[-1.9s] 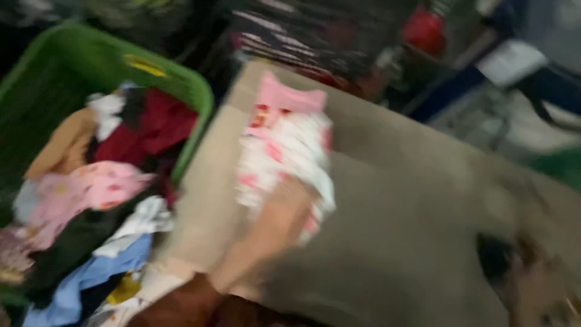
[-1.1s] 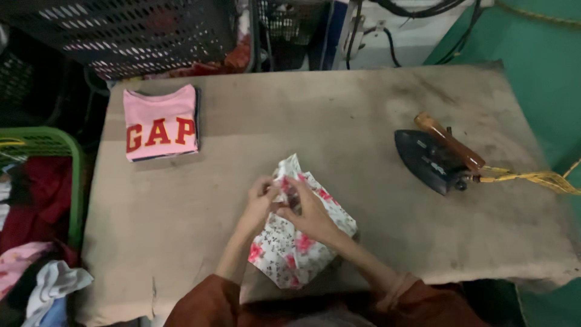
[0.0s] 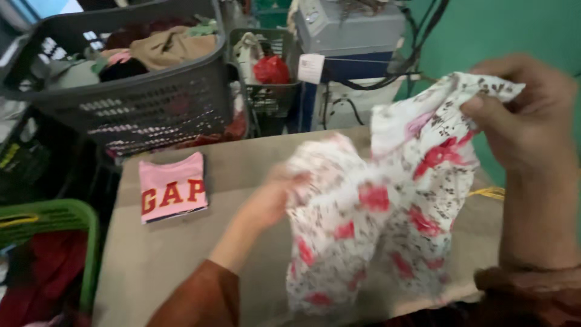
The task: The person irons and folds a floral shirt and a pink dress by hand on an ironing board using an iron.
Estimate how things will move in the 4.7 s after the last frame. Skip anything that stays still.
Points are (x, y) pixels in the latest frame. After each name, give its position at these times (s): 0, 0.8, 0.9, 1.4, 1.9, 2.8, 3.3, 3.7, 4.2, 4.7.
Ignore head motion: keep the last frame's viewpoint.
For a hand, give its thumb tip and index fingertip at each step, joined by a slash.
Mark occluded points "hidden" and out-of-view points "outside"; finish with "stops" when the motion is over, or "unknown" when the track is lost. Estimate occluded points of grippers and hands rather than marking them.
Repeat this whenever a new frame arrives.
white floral dress: (386, 200) (390, 203) (372, 222) (290, 248) (312, 265) (300, 235) (299, 243) (298, 237) (299, 242) (295, 239)
black iron with wooden handle: (426, 197) (426, 197) (426, 197) (426, 197) (426, 197) (426, 197) (426, 197) (426, 197) (426, 197) (385, 206)
left hand: (311, 179)/(319, 166) (316, 137)/(322, 140) (274, 159)/(284, 162) (205, 286)/(190, 285) (230, 314)/(215, 310) (265, 248)/(253, 232) (287, 240)/(272, 223) (309, 236)/(298, 218) (338, 243)/(326, 222) (220, 238)/(208, 226)
right hand: (469, 104)/(474, 86) (419, 276)/(428, 247) (329, 294)/(322, 277) (371, 282)/(382, 281) (409, 292)/(419, 284) (286, 233)/(284, 217) (362, 218)/(368, 218) (328, 236)/(331, 240) (423, 196)/(434, 178) (402, 206)/(400, 187)

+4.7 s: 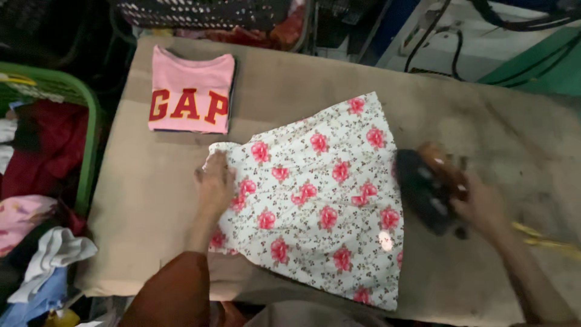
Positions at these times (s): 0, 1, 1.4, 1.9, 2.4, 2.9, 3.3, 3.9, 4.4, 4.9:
white floral dress: (313, 200) (305, 197) (305, 193) (305, 193) (305, 193) (326, 193) (324, 191) (327, 175) (327, 173) (328, 169)
black iron with wooden handle: (429, 189) (382, 144) (333, 197) (316, 235) (463, 222) (488, 217) stops
left hand: (229, 169)/(219, 151) (211, 232)/(201, 220) (177, 224)/(171, 216) (158, 225)/(154, 216) (265, 220)/(268, 208) (308, 195)/(311, 186) (310, 175)/(311, 158) (294, 168)/(289, 162) (287, 166)/(280, 161) (310, 159)/(305, 135)
right hand: (454, 201)/(462, 178) (394, 141)/(399, 125) (353, 203)/(354, 193) (331, 245)/(330, 234) (478, 226)/(495, 226) (405, 190)/(418, 187) (402, 161)/(408, 160) (397, 151)/(395, 135) (397, 146)/(404, 148) (372, 111)/(379, 99)

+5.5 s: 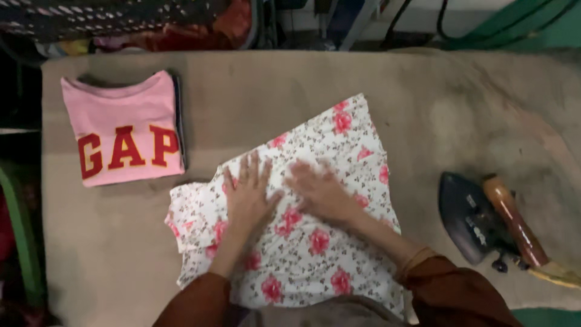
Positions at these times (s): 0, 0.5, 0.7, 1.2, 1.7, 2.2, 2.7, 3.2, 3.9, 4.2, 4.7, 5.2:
white floral dress: (295, 216) (292, 233) (291, 239) (292, 248) (296, 233) (294, 247) (286, 246) (274, 246) (281, 225) (285, 220) stops
black iron with wooden handle: (483, 220) (483, 220) (483, 220) (483, 220) (483, 220) (483, 220) (463, 214) (248, 294) (372, 223) (288, 216) (316, 169) (344, 167)
left hand: (280, 189)/(269, 160) (252, 285)/(254, 269) (250, 289)/(253, 277) (253, 289)/(253, 282) (262, 276)/(252, 273) (257, 276)/(240, 255) (182, 282)/(172, 277) (99, 299)/(97, 296) (167, 203)/(160, 193) (128, 210)/(126, 204) (74, 286)/(73, 283) (122, 257)/(120, 255)
right hand: (300, 199)/(295, 175) (392, 260)/(401, 256) (396, 265)/(403, 263) (403, 272)/(403, 253) (388, 235)/(399, 236) (382, 256)/(403, 232) (489, 236)/(494, 200) (268, 311)/(259, 302) (397, 233)/(399, 210) (315, 222)/(312, 208) (339, 169)/(337, 151) (375, 174)/(378, 159)

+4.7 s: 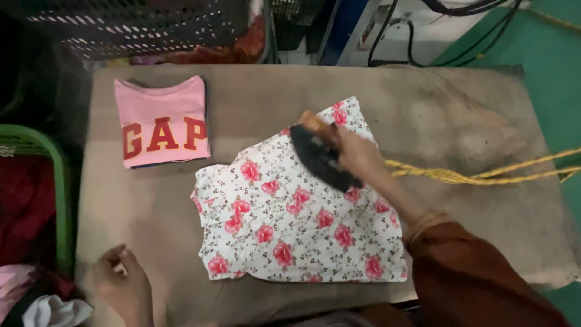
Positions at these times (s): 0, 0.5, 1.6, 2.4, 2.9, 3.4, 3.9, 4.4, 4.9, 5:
white floral dress: (301, 202) (301, 202) (301, 202) (286, 202) (465, 99) (282, 219) (267, 215) (275, 215) (280, 221) (281, 221)
black iron with wooden handle: (327, 154) (349, 151) (431, 163) (431, 156) stops
left hand: (125, 252)/(123, 251) (170, 224)/(167, 223) (203, 265)/(187, 263) (239, 250)/(239, 249) (356, 71)/(360, 46) (142, 205)/(141, 195) (213, 236)/(195, 215) (242, 219)/(240, 210) (239, 223)/(235, 216) (238, 224)/(236, 217)
right hand: (347, 153)/(344, 138) (376, 154)/(377, 142) (452, 155)/(465, 154) (254, 166)/(252, 154) (561, 131)/(573, 121) (279, 311)/(274, 302) (329, 190)/(334, 168) (342, 158)/(349, 157) (344, 161)/(338, 150) (344, 158)/(341, 147)

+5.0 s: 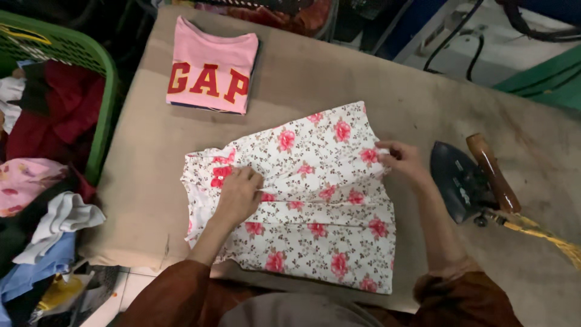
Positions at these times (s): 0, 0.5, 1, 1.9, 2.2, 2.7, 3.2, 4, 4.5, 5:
left hand: (259, 192)/(259, 185) (267, 185)/(262, 178) (296, 173)/(283, 144) (279, 207)/(279, 202) (277, 203)/(272, 197) (276, 201)/(265, 197) (251, 219)/(251, 211) (267, 220)/(265, 216) (269, 220)/(270, 213) (295, 249)/(295, 241)
right hand: (379, 157)/(378, 146) (374, 145)/(375, 140) (314, 167)/(307, 148) (386, 198)/(386, 183) (388, 181)/(390, 175) (315, 206)/(317, 183) (399, 232)/(404, 232) (410, 230)/(413, 236) (402, 209)/(403, 208) (390, 205)/(394, 201)

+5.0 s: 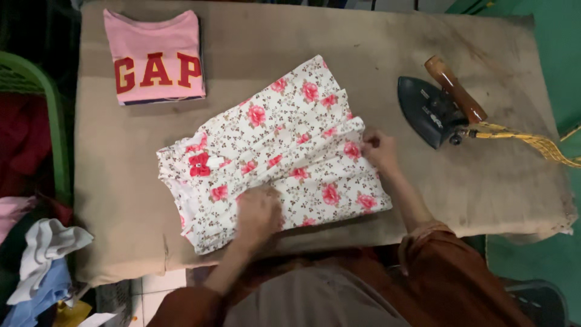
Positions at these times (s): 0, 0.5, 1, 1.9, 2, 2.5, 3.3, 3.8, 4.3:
left hand: (280, 208)/(277, 200) (315, 216)/(315, 190) (286, 217)/(290, 207) (251, 249)/(249, 242) (259, 235)/(257, 228) (250, 185)/(244, 176) (278, 199)/(270, 179) (252, 197)/(246, 188) (261, 201)/(258, 196)
right hand: (362, 145)/(365, 141) (337, 203)/(335, 177) (378, 186)/(390, 185) (380, 199)/(385, 192) (372, 184)/(376, 178) (364, 137)/(368, 127) (363, 144)/(365, 142) (363, 144)/(365, 142) (369, 148)/(379, 142)

